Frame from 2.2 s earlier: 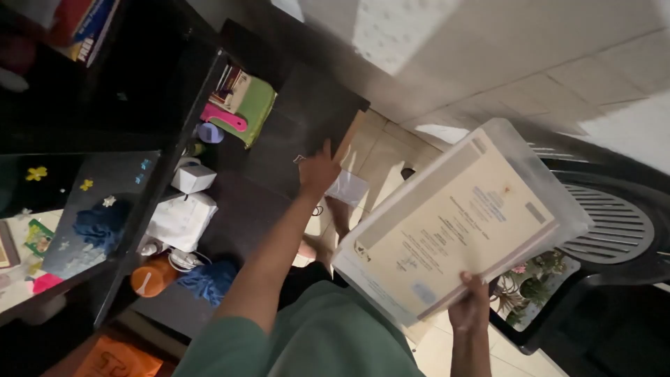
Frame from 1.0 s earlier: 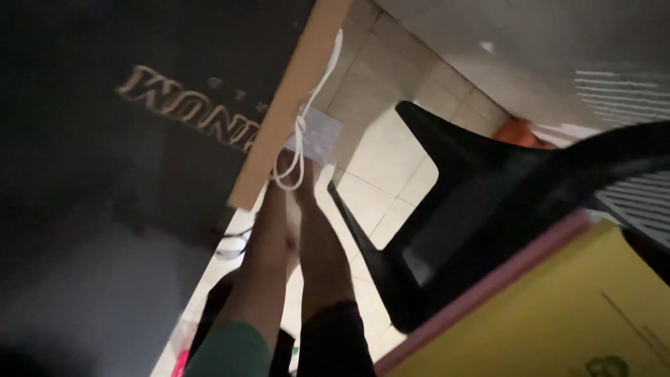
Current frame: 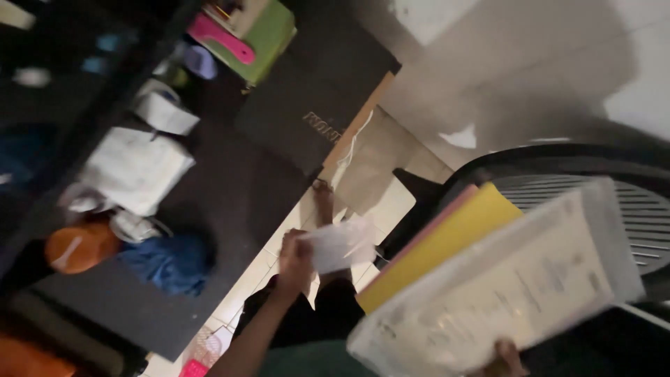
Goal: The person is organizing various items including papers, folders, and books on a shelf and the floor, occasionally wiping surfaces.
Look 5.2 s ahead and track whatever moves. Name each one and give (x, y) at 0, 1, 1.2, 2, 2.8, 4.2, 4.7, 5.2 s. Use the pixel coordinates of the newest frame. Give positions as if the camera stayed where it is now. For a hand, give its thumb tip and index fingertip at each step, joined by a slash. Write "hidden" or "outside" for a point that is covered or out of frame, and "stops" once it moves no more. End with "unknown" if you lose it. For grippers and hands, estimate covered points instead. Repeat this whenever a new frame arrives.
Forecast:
clear plastic document case with certificate: (497, 288) (449, 154) (409, 101) (339, 66) (317, 56) (320, 63) (314, 58) (306, 65)
yellow and pink paper folders: (434, 246) (365, 117) outside outside outside outside outside hidden
red and white loose leaf paper pack: (340, 246) (238, 200) stops
left hand: (309, 241)/(309, 234) (297, 118)/(328, 135) (334, 106)/(333, 91) (291, 43)/(295, 32) (226, 121)/(228, 127) (235, 114)/(238, 98) (220, 109)/(227, 106) (220, 131)/(217, 135)
right hand: (503, 344)/(489, 312) (464, 201)/(441, 171) (434, 166)/(412, 150) (345, 117)/(347, 120) (341, 119)/(353, 126) (348, 106)/(363, 114) (337, 108)/(352, 111) (326, 115)/(356, 120)

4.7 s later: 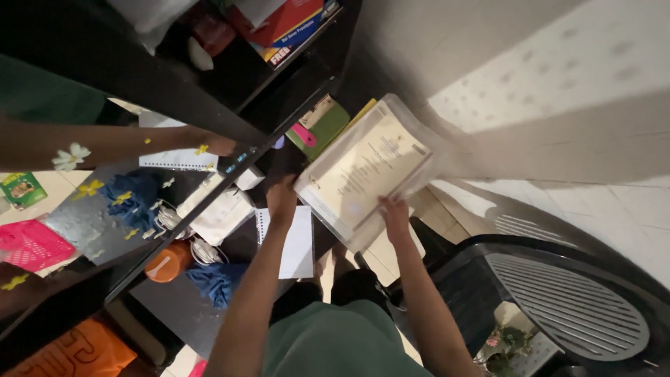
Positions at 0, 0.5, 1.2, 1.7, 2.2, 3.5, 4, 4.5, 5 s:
clear plastic document case with certificate: (368, 171) (363, 176) (361, 175) (357, 184) (357, 184) (357, 184) (357, 184) (370, 167) (380, 173)
red and white loose leaf paper pack: (290, 243) (290, 243) (290, 243) (290, 243) (289, 250) (373, 220) (388, 157) (444, 201) (450, 186)
left hand: (290, 179)/(294, 175) (289, 197)/(284, 197) (292, 191)/(294, 193) (270, 229)/(272, 223) (271, 253)/(261, 251) (345, 237)/(339, 235) (309, 219)/(297, 215) (310, 183)/(298, 178) (303, 211)/(304, 193)
right hand: (377, 195)/(387, 195) (368, 199)/(389, 200) (381, 201)/(402, 201) (379, 241)/(395, 235) (304, 268)/(321, 252) (402, 230)/(405, 215) (408, 171)/(412, 163) (461, 217)/(471, 205) (467, 197)/(479, 186)

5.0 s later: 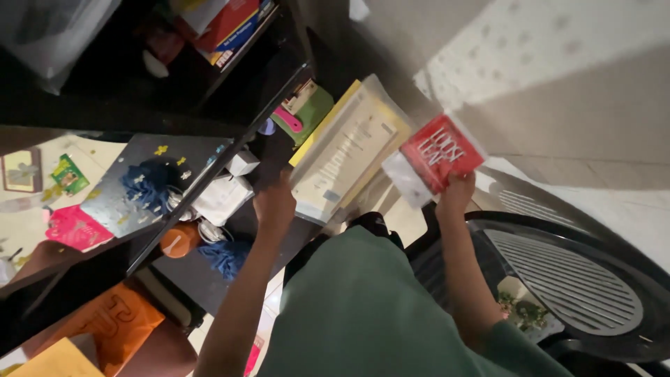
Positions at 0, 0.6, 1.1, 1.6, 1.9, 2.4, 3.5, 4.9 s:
clear plastic document case with certificate: (348, 152) (265, 187) (243, 194) (224, 202) (224, 203) (283, 182) (357, 153) (344, 164)
red and white loose leaf paper pack: (434, 160) (369, 125) (353, 125) (349, 128) (350, 125) (359, 123) hidden hidden
blue cloth: (225, 258) (225, 258) (225, 258) (225, 258) (225, 258) (225, 258) (225, 258) (226, 283)
left hand: (284, 190)/(285, 173) (211, 264)/(212, 250) (191, 287)/(184, 284) (179, 294)/(175, 293) (182, 294)/(178, 292) (231, 243)/(227, 229) (308, 196)/(304, 192) (251, 300)/(249, 299)
right hand: (452, 171)/(465, 159) (383, 145)/(385, 143) (363, 125)/(371, 127) (352, 127)/(368, 121) (364, 130)/(375, 129) (347, 176)/(349, 157) (386, 175)/(394, 168) (274, 284)/(269, 263)

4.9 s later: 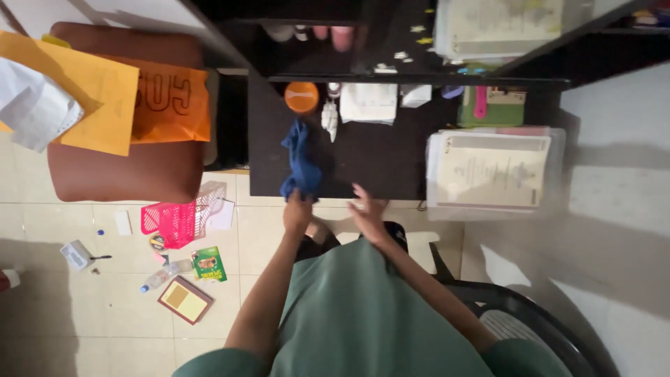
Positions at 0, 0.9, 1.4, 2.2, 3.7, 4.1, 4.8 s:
blue cloth: (299, 162) (299, 169) (261, 170) (260, 169) (231, 195) (235, 196) (238, 196)
coiled white charger cable: (330, 118) (330, 118) (330, 118) (326, 108) outside outside outside
left hand: (309, 195)/(302, 193) (238, 222)/(244, 212) (291, 197)/(277, 165) (290, 196)/(277, 166) (292, 193)/(277, 166) (293, 194)/(278, 166) (287, 195)/(281, 174)
right hand: (349, 201)/(358, 182) (322, 186)/(328, 174) (298, 147)/(316, 132) (319, 121)/(335, 105) outside outside (277, 77)/(268, 57)

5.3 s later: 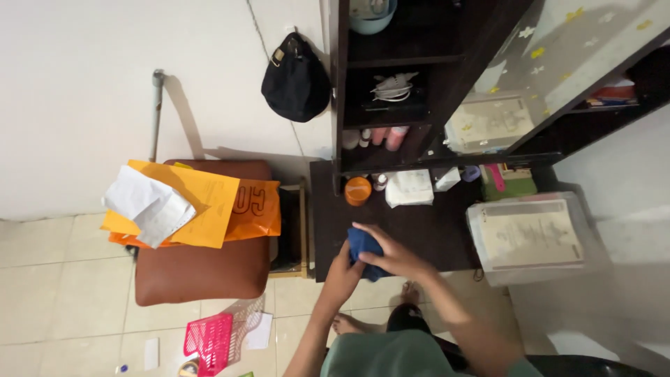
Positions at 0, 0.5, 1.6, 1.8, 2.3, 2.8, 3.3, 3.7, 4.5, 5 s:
blue cloth: (366, 251) (354, 126) (350, 130) (353, 126) (378, 133) (428, 183) (446, 239) (336, 260) (353, 334) outside
left hand: (367, 254)/(361, 241) (316, 273)/(307, 245) (328, 278)/(316, 256) (323, 280)/(312, 260) (331, 273)/(324, 252) (392, 194)/(389, 186) (337, 306)/(339, 300) outside outside outside
right hand: (360, 249)/(359, 218) (363, 96)/(366, 88) (351, 83)/(346, 75) (358, 81)/(355, 72) (386, 131)/(387, 121) (436, 180)/(443, 173) (428, 249)/(449, 229) (346, 269)/(334, 254) (358, 329)/(349, 323) outside

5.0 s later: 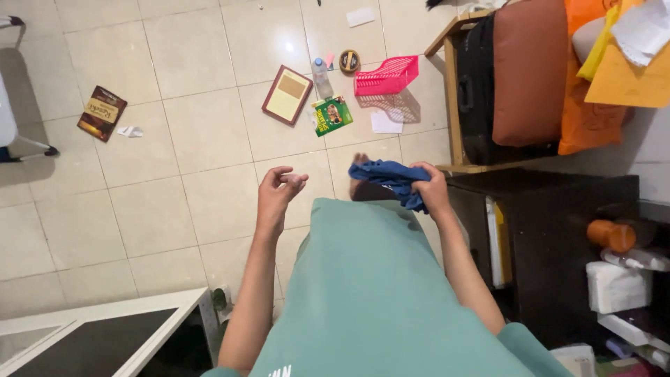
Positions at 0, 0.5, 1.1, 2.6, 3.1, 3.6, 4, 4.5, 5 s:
blue cloth: (393, 180) (392, 152) (314, 116) (314, 101) (344, 97) (336, 105) (344, 109) (342, 108) (326, 127)
clear plastic bottle with blue cap: (321, 79) (321, 79) (319, 65) (291, 33) stops
left hand: (300, 177)/(293, 169) (288, 78)/(289, 73) (304, 44)/(303, 47) (332, 27)/(338, 25) (372, 75)/(371, 77) (352, 30)/(356, 26) (331, 105)/(326, 89) (326, 109)/(321, 102) (314, 102)/(313, 98)
right hand: (410, 189)/(406, 168) (395, 153)/(403, 148) (312, 116)/(325, 119) (316, 101)/(318, 104) (343, 98)/(343, 101) (337, 107)/(339, 110) (348, 110)/(347, 114) (347, 110)/(345, 114) (327, 128)/(331, 132)

